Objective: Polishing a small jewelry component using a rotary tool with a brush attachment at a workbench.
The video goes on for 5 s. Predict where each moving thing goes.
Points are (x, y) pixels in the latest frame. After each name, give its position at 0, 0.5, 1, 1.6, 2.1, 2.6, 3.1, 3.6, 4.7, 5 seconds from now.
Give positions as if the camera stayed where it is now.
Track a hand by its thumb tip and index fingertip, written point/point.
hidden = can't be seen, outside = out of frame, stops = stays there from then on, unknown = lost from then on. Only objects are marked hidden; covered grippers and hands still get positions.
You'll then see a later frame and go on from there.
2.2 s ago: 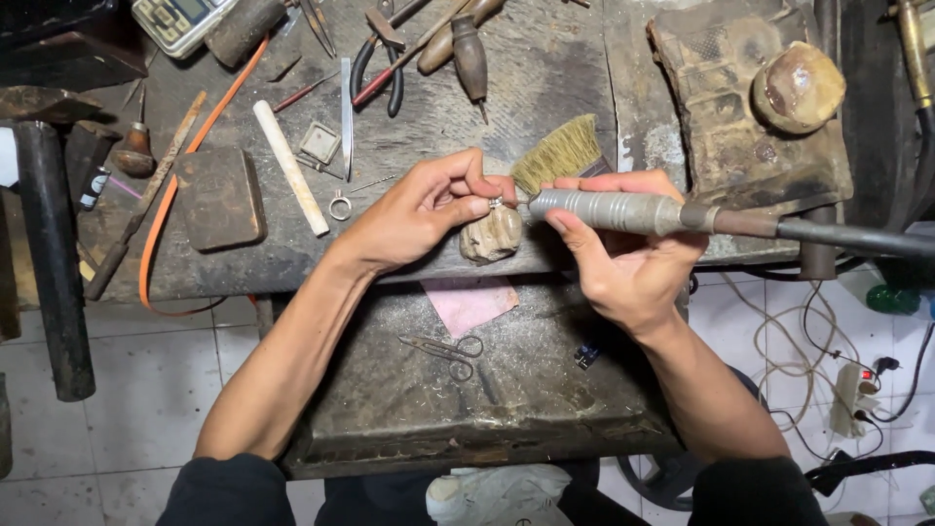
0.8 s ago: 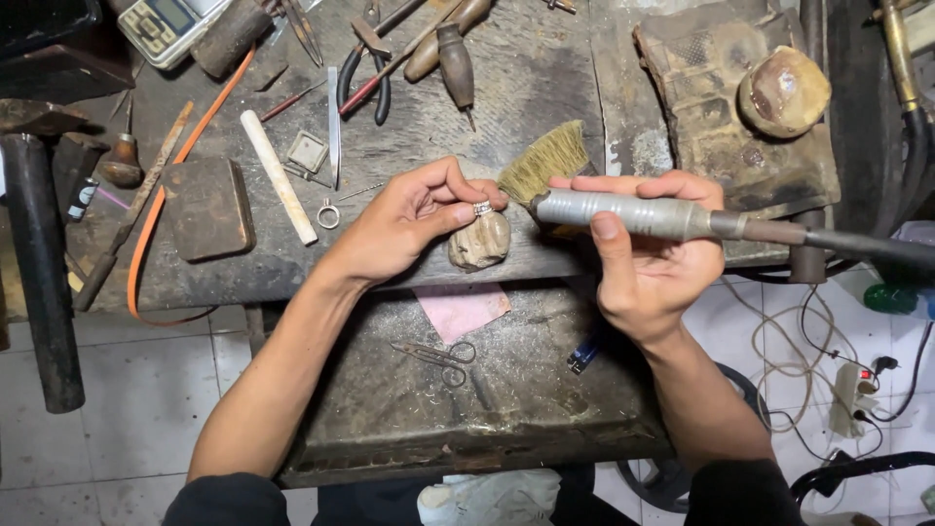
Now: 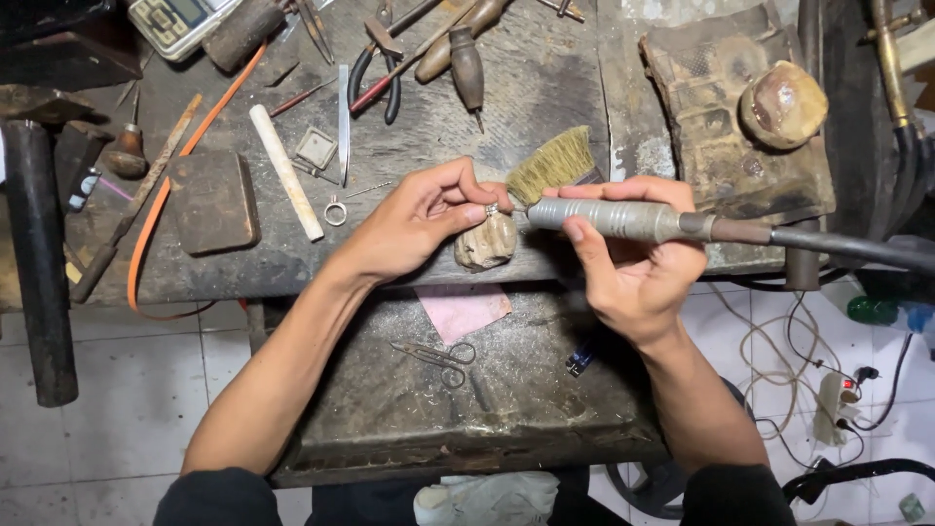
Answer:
silver rotary tool handpiece: (611, 219) (601, 220) (605, 211) (606, 214) (644, 214) (641, 214) (636, 227) (624, 229) (600, 271) (595, 272)
small silver ring: (491, 210) (491, 211) (491, 210) (491, 210) (489, 209) (443, 202) (422, 205) stops
white polishing compound stick: (286, 172) (286, 172) (286, 172) (286, 172) (286, 172) (286, 172) (286, 172) (282, 169) (457, 268) (453, 267)
left hand: (487, 211)/(477, 212) (486, 211)/(479, 216) (486, 213)/(477, 216) (487, 212)/(476, 213) (481, 215)/(480, 210) (434, 208)/(443, 195) (398, 287)/(417, 263) (300, 184)/(265, 168) (454, 286)/(463, 245) (449, 285)/(459, 247)
right hand: (571, 216)/(614, 197) (549, 225)/(586, 200) (553, 213)/(588, 191) (555, 217)/(589, 193) (607, 206)/(643, 190) (604, 205)/(643, 188) (592, 214)/(637, 197) (579, 215)/(627, 199) (577, 281)/(614, 252) (570, 284)/(607, 255)

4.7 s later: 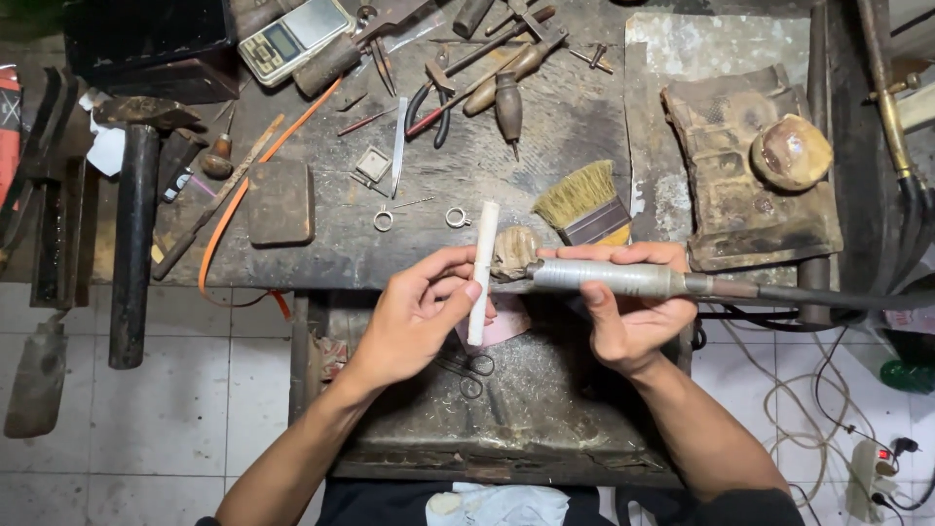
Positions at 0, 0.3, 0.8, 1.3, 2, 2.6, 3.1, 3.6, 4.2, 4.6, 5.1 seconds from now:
silver rotary tool handpiece: (609, 278) (605, 278) (603, 278) (624, 263) (641, 239) (643, 234) (650, 231) (638, 240) (633, 239) (629, 242) (621, 248)
small silver ring: (456, 218) (456, 218) (456, 218) (456, 218) (502, 221) (517, 225) stops
white polishing compound stick: (482, 273) (479, 272) (465, 262) (337, 189) (340, 197) stops
left hand: (479, 288)/(489, 254) (474, 287)/(485, 256) (463, 281)/(471, 243) (344, 206)/(331, 188) (500, 222)/(508, 189) (511, 223)/(527, 212) (517, 227)/(529, 218) (516, 229)/(525, 216) (514, 229)/(523, 219) (516, 227)/(522, 220) (512, 231)/(520, 227)
right hand: (588, 283)/(622, 263) (581, 285)/(616, 265) (578, 283)/(612, 261) (601, 261)/(638, 248) (627, 231)/(661, 224) (621, 224)/(666, 224) (625, 221)/(672, 220) (609, 230)/(658, 228) (599, 231)/(647, 225) (592, 233)/(636, 230) (572, 247)/(609, 234)

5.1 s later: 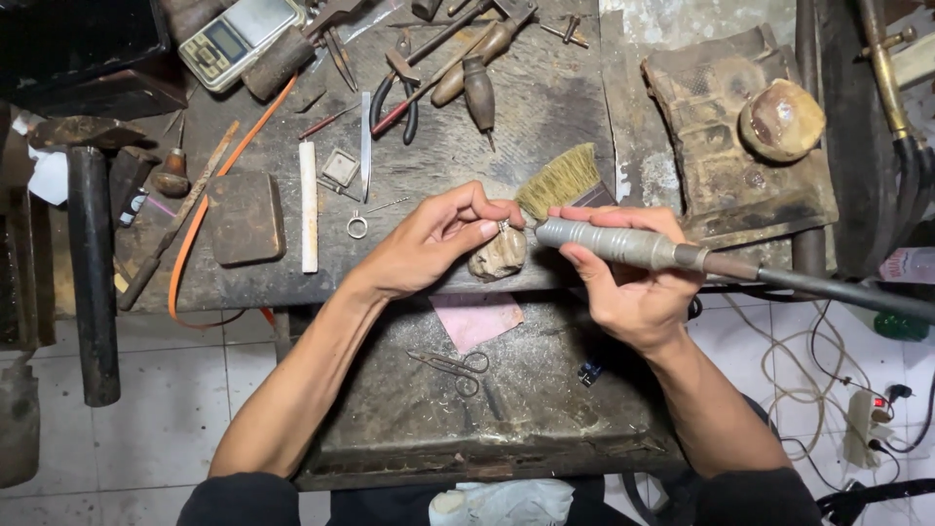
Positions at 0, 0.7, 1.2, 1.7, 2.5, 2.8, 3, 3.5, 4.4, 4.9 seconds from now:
right hand: (558, 245)/(597, 228) (554, 244)/(590, 225) (568, 238)/(608, 226) (561, 240)/(601, 228) (558, 236)/(594, 222) (560, 236)/(600, 224) (579, 233)/(618, 223) (562, 235)/(602, 227) (561, 236)/(596, 220) (577, 230)/(618, 221)

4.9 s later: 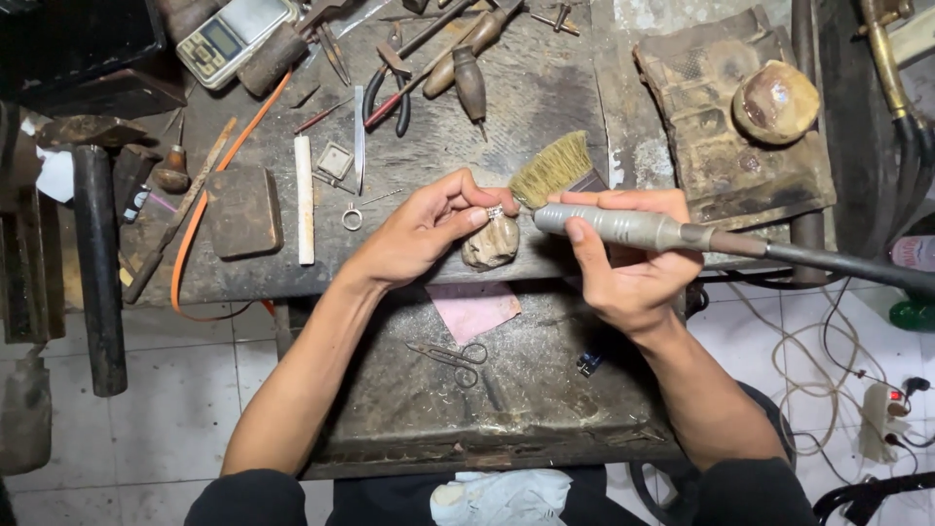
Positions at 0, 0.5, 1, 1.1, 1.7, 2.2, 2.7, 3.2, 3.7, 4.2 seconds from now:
small silver ring: (494, 212) (494, 213) (495, 215) (495, 213) (492, 214) (478, 190) (480, 192) (479, 189) (471, 203) (432, 239)
left hand: (485, 214)/(495, 206) (485, 217)/(495, 209) (486, 216)/(496, 208) (486, 216)/(496, 208) (486, 211)/(493, 202) (467, 185)/(475, 161) (471, 185)/(479, 168) (477, 201)/(473, 144) (464, 213)/(437, 146) (450, 310)/(446, 284)
right hand: (564, 215)/(606, 206) (549, 222)/(589, 213) (549, 223)/(585, 209) (545, 222)/(584, 210) (559, 218)/(602, 207) (581, 208)/(628, 195) stops

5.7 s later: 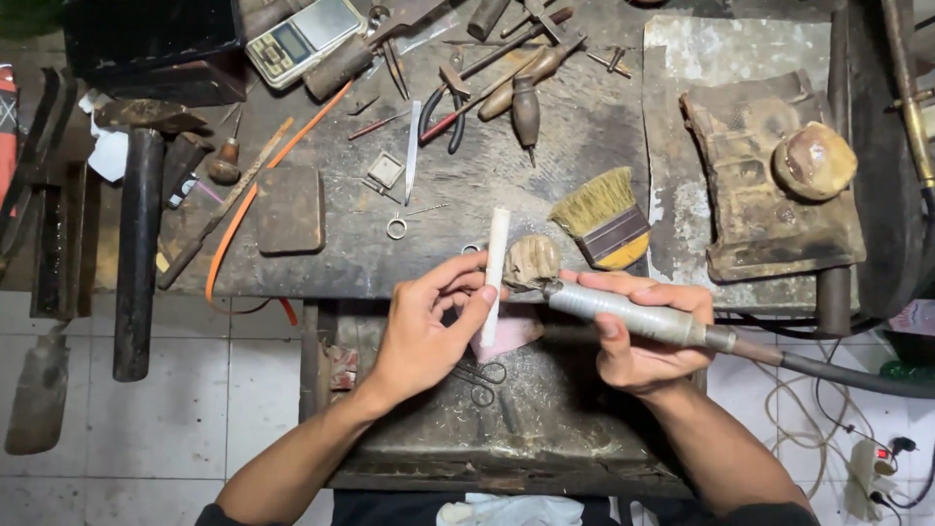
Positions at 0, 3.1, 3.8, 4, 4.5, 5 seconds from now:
silver rotary tool handpiece: (628, 316) (647, 290) (650, 289) (651, 286) (655, 285) (647, 283)
white polishing compound stick: (494, 278) (329, 179) (329, 179) (329, 179) (329, 179) (330, 163)
right hand: (596, 314)/(641, 300) (615, 284)/(655, 273) (613, 278)/(656, 269) (613, 278)/(657, 268) (623, 275)/(663, 268) (611, 271)/(653, 264)

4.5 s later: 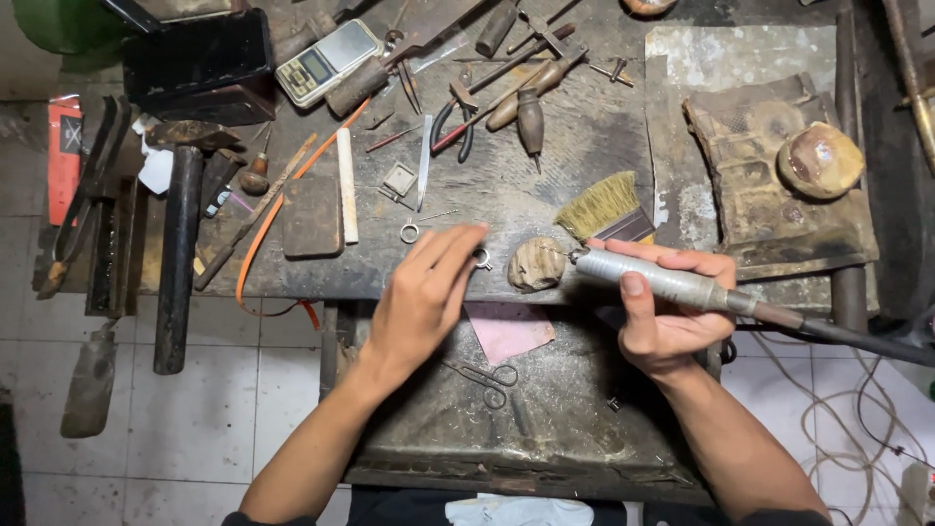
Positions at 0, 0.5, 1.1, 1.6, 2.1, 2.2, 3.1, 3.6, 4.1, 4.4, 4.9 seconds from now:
silver rotary tool handpiece: (652, 279) (644, 277) (633, 293) (619, 290) (631, 279) (635, 279) (693, 240) (676, 250) (667, 251) (661, 256) (655, 256)
small silver ring: (481, 257) (481, 257) (481, 257) (481, 257) (481, 257) (481, 257) (550, 236) stops
white polishing compound stick: (348, 186) (348, 171) (497, 274) (501, 275) (365, 187) (372, 176) (384, 200) stops
left hand: (475, 264)/(487, 231) (360, 177)/(336, 159) (495, 273)/(492, 240) (499, 268)/(498, 239) (376, 187)/(360, 162) (390, 194)/(376, 165) (544, 237)/(553, 213) (540, 238)/(551, 219) (541, 237)/(551, 218) (537, 238)/(548, 219) (539, 241)/(545, 228)
right hand: (619, 269)/(659, 263) (608, 266)/(650, 260) (607, 291)/(642, 276) (592, 292)/(624, 273) (605, 278)/(640, 263) (610, 273)/(645, 259) (693, 232)/(738, 216) (654, 239)/(701, 237) (643, 239)/(688, 238) (637, 241)/(681, 240) (625, 244)/(671, 242)

